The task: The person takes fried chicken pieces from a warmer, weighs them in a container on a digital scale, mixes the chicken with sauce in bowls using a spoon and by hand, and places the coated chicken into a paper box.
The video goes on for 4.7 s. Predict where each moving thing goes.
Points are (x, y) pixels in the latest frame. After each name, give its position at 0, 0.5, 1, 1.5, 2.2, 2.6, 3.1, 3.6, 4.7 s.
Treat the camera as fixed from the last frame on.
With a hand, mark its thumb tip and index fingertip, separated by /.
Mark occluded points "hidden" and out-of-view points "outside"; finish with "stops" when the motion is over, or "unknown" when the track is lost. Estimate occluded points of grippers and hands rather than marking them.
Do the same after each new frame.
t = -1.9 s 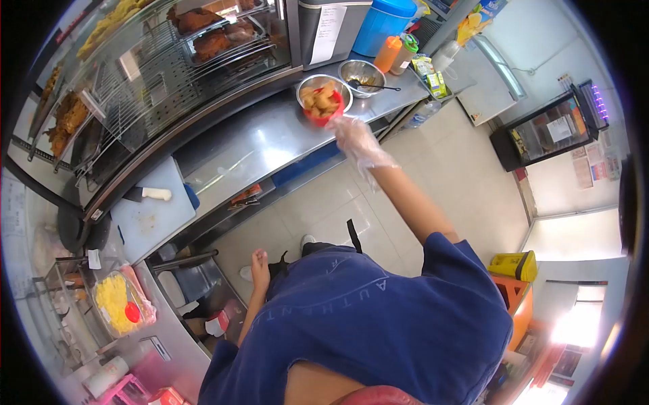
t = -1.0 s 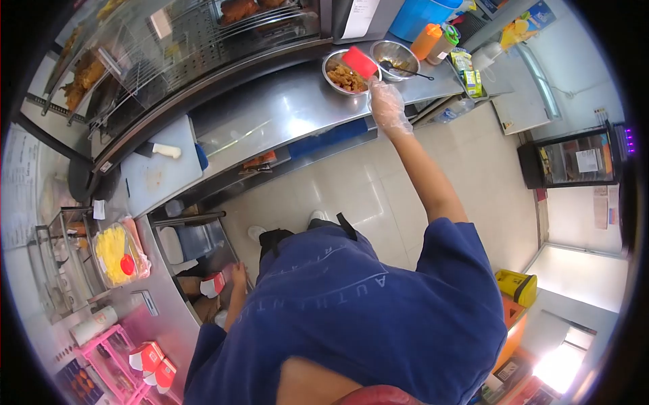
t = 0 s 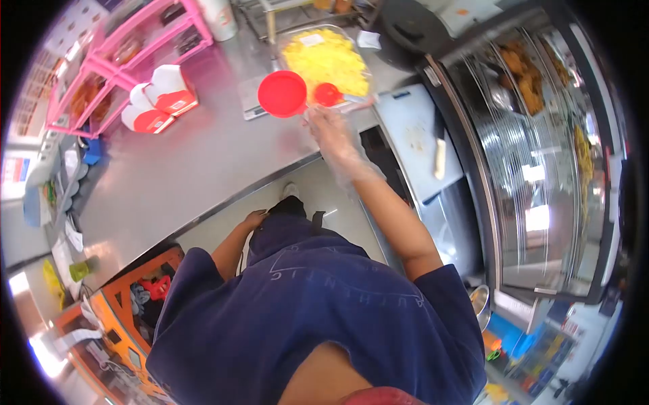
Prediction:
red measuring cup: (282, 93) (254, 87) stops
left hand: (271, 217)/(268, 211) (248, 172)/(245, 179) (252, 135)/(246, 137) (281, 98)/(280, 105) (404, 101)/(404, 105) (398, 92)/(397, 97) (403, 94)/(401, 98) (396, 98)/(395, 101) (384, 103)/(384, 106)
right hand: (311, 109)/(306, 118) (269, 95)/(274, 100) (270, 90)/(271, 88) (446, 41)/(448, 33) (567, 66)/(572, 65) (565, 49)/(568, 47) (539, 43)/(540, 44) (538, 41)/(538, 43) (555, 55)/(555, 54)

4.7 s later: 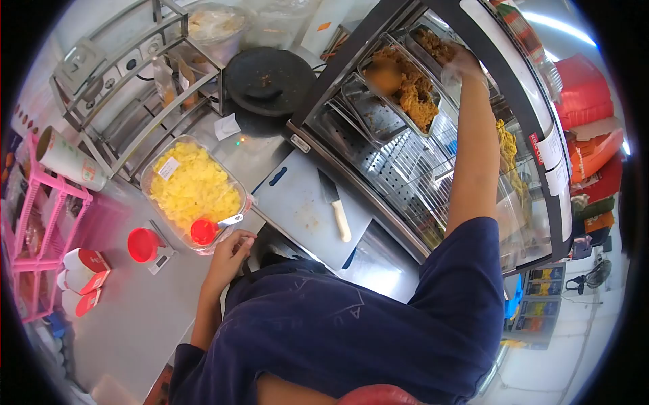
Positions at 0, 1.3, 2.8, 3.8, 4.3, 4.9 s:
handful of fried chicken pieces: hidden hidden (454, 53) (177, 204) (140, 240) (142, 243)
left hand: (251, 240)/(253, 239) (243, 245)/(246, 244) (255, 248)/(256, 247) (166, 284)/(171, 278) (139, 308)/(143, 304) (131, 280)/(127, 271)
right hand: (441, 45)/(440, 42) (438, 47)/(440, 56) (481, 51)/(472, 37) (157, 200)/(150, 202) (114, 241)/(114, 239) (151, 207)/(150, 208)

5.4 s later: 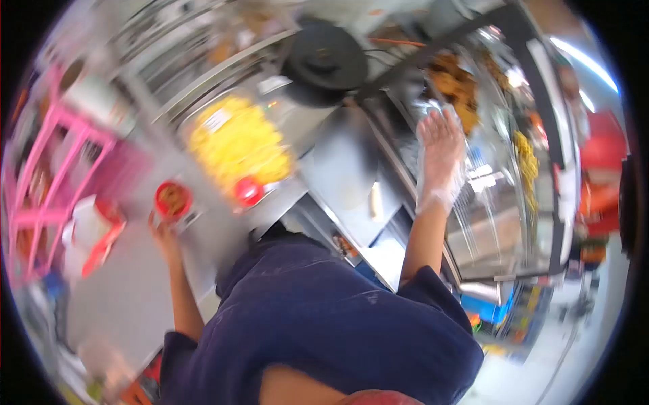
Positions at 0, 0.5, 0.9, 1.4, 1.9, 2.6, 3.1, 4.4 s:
handful of fried chicken pieces: hidden hidden hidden hidden (505, 83) (507, 78) (513, 81) (168, 196)
left hand: (163, 220)/(156, 210) (156, 219)/(147, 213) (163, 230)/(155, 225) (167, 238)/(157, 232) (168, 238)/(159, 231) (168, 238)/(159, 231) (169, 222)/(158, 213) (136, 242)/(141, 230)
right hand: (456, 121)/(444, 110) (498, 79)/(502, 69) (483, 64)/(481, 61) (484, 71)/(481, 65) (517, 73)/(511, 68) (525, 73)/(522, 69) (530, 90)/(526, 82) (154, 182)/(154, 183)

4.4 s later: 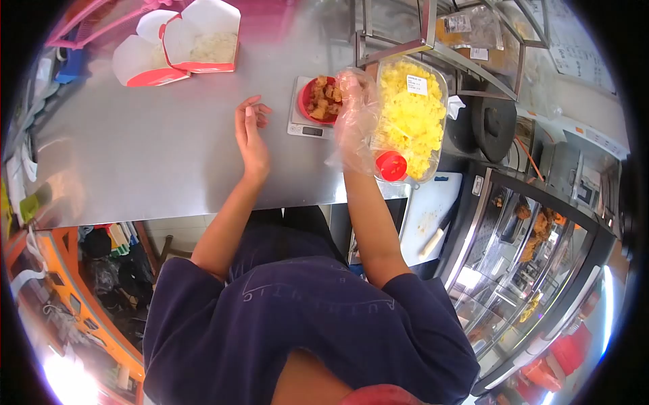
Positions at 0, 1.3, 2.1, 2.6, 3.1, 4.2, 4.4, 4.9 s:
left hand: (249, 107)/(260, 98) (261, 110)/(270, 102) (292, 111)/(297, 98) (310, 139)/(310, 121) (291, 138)/(291, 121) (202, 175)/(207, 160) (244, 159)/(251, 142) (442, 175)/(439, 174)
right hand: (352, 79)/(346, 79) (350, 108)/(351, 99) (501, 216)/(505, 217) (505, 199)/(501, 204) (509, 210)/(513, 210) (374, 145)/(376, 135) (499, 201)/(504, 194) (565, 277)/(564, 278)

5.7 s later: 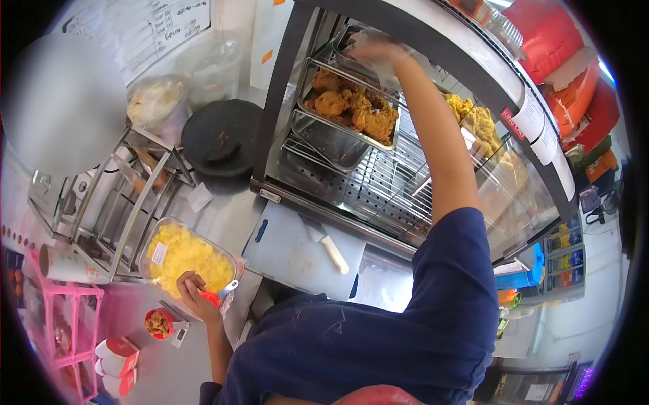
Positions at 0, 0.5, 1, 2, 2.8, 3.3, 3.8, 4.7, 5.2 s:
handful of fried chicken pieces: hidden hidden (398, 54) (312, 126) (148, 336) stops
left hand: (187, 279)/(194, 274) (184, 290)/(191, 284) (179, 305)/(185, 298) (167, 337)/(172, 331) (161, 398)/(164, 392) stops
right hand: (345, 56)/(356, 54) (363, 59)/(357, 56) (405, 36)/(407, 36) (302, 109)/(293, 114) (152, 343)/(145, 331) (145, 333)/(143, 326) (142, 332)/(144, 325) (142, 325)/(141, 318) (142, 338)/(140, 331)

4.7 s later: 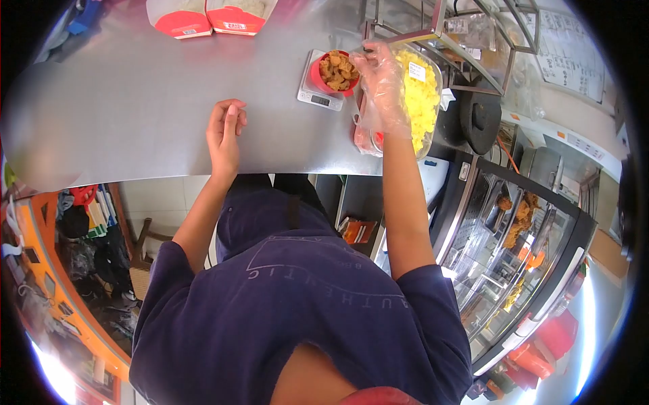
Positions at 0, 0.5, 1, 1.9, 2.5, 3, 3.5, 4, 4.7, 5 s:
right hand: (357, 57)/(360, 53) (354, 64)/(358, 59) (397, 72)/(384, 72) (357, 63)/(354, 68) (381, 72)/(370, 77) (386, 96)/(380, 92) (340, 79)/(355, 72) (341, 135)/(349, 127) (344, 126)/(349, 122) (347, 21)/(348, 16)

